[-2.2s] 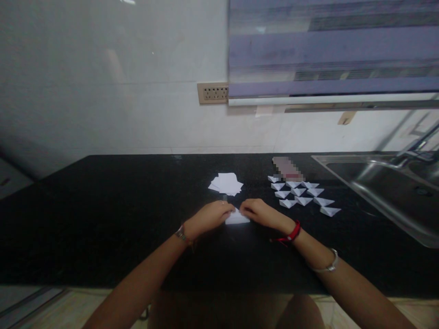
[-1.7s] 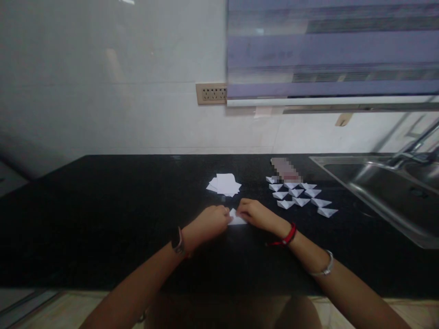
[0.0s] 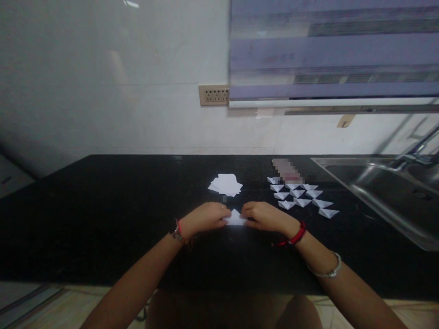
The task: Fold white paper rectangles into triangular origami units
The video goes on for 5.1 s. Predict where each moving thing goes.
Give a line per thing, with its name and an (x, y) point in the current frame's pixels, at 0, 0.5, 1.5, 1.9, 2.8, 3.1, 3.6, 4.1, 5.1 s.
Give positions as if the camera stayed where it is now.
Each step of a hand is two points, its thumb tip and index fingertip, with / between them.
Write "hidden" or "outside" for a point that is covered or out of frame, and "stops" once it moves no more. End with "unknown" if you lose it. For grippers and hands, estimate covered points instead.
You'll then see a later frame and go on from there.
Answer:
left hand: (228, 221)/(227, 222) (228, 219)/(226, 222) (225, 214)/(227, 216) (222, 216)/(225, 219) (220, 218)/(232, 218) (219, 218)/(231, 218) (220, 220)/(233, 218) (220, 222)/(232, 217) (229, 208)/(230, 209)
right hand: (247, 223)/(242, 222) (246, 223)/(244, 222) (243, 216)/(241, 219) (245, 219)/(244, 222) (242, 221)/(237, 220) (248, 221)/(247, 223) (243, 220)/(241, 220) (241, 219)/(242, 220) (237, 214)/(235, 216)

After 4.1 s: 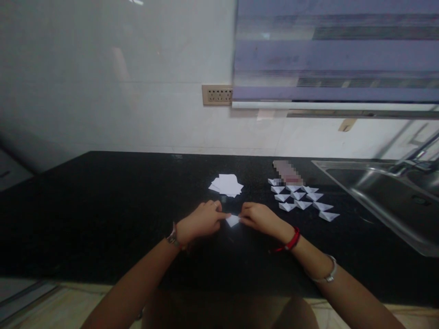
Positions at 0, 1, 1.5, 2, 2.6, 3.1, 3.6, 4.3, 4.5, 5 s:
folded white paper: (233, 220) (233, 216) (235, 215) (234, 214) (236, 211) (233, 208) (234, 208) (230, 203) stops
left hand: (219, 222)/(232, 217) (229, 208)/(230, 209) (235, 211)/(234, 206) (232, 211)/(233, 199) (235, 209)/(232, 196) (228, 209)/(230, 195) (232, 204)/(231, 198) (229, 204)/(233, 197) (228, 203)/(233, 196) (228, 202)/(229, 195)
right hand: (241, 219)/(242, 221) (237, 214)/(235, 217) (236, 214)/(234, 217) (235, 215)/(233, 214) (238, 214)/(234, 213) (240, 209)/(231, 204) (243, 207)/(234, 203) (237, 207)/(232, 205) stops

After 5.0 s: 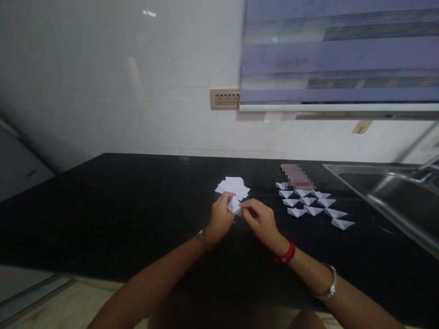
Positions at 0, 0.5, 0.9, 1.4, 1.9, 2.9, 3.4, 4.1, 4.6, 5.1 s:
folded white paper: (235, 206) (241, 202) (240, 207) (241, 210) (240, 212) (245, 207) stops
left hand: (234, 206)/(236, 198) (236, 199)/(241, 195) (237, 199)/(236, 202) (239, 204)/(239, 206) (239, 203)/(240, 206) (241, 210)/(241, 214) (241, 210)/(241, 213) (243, 210)/(239, 198) (242, 209)/(241, 198) (242, 210)/(242, 200)
right hand: (244, 209)/(238, 209) (252, 205)/(247, 205) (250, 208)/(244, 207) (243, 210)/(243, 206) (243, 209)/(244, 211) (246, 210)/(251, 202) (244, 212)/(245, 209) (246, 211)/(248, 205) (245, 210)/(247, 200) (245, 211)/(246, 198)

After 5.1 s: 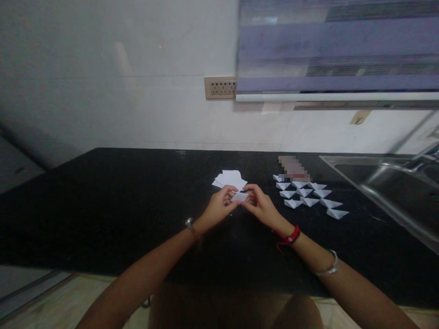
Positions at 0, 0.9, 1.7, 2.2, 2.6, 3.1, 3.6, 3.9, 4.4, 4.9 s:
folded white paper: (239, 197) (239, 204) (242, 205) (243, 204) (241, 205) (240, 202) (237, 212) (237, 211) stops
left hand: (239, 202)/(239, 193) (236, 202)/(236, 200) (237, 202)/(239, 204) (240, 202)/(241, 201) (239, 203)/(237, 200) (236, 200)/(237, 202) (234, 216)/(239, 213) (235, 212)/(236, 213) (236, 211)/(235, 213) (233, 208)/(232, 207)
right hand: (242, 203)/(243, 191) (246, 200)/(240, 200) (241, 199)/(244, 198) (244, 199)/(247, 192) (242, 200)/(242, 193) (244, 200)/(243, 203) (243, 217)/(239, 216) (242, 214)/(240, 217) (242, 212)/(239, 214) (243, 206)/(241, 210)

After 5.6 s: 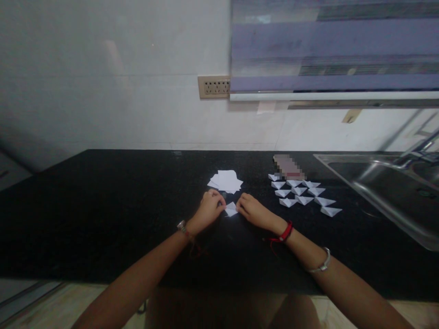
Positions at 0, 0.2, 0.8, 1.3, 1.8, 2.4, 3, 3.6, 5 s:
left hand: (225, 206)/(225, 206) (225, 205)/(224, 207) (226, 204)/(223, 207) (226, 205)/(229, 204) (226, 211)/(230, 211) (223, 214)/(235, 211) (224, 214)/(235, 212) (225, 212)/(234, 205) (227, 205)/(229, 206)
right hand: (237, 206)/(238, 210) (239, 206)/(238, 210) (241, 205)/(241, 210) (240, 205)/(237, 205) (243, 211)/(237, 212) (245, 213)/(237, 213) (246, 217)/(239, 216) (244, 212)/(240, 211) (240, 202)/(237, 201)

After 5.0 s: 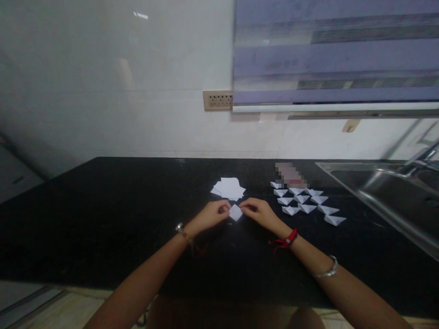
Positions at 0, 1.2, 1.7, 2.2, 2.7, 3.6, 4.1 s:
folded white paper: (235, 213) (236, 218) (236, 220) stops
left hand: (230, 212)/(232, 213) (230, 214)/(230, 217) (230, 218)/(232, 220) (225, 220)/(231, 221) (223, 220)/(229, 224) (223, 222)/(232, 224) (224, 221)/(233, 224)
right hand: (243, 209)/(240, 209) (244, 218)/(241, 219) (245, 219)/(246, 221) (244, 224)/(244, 227) (247, 222)/(244, 225) (248, 226)/(238, 226) (249, 226)/(238, 229)

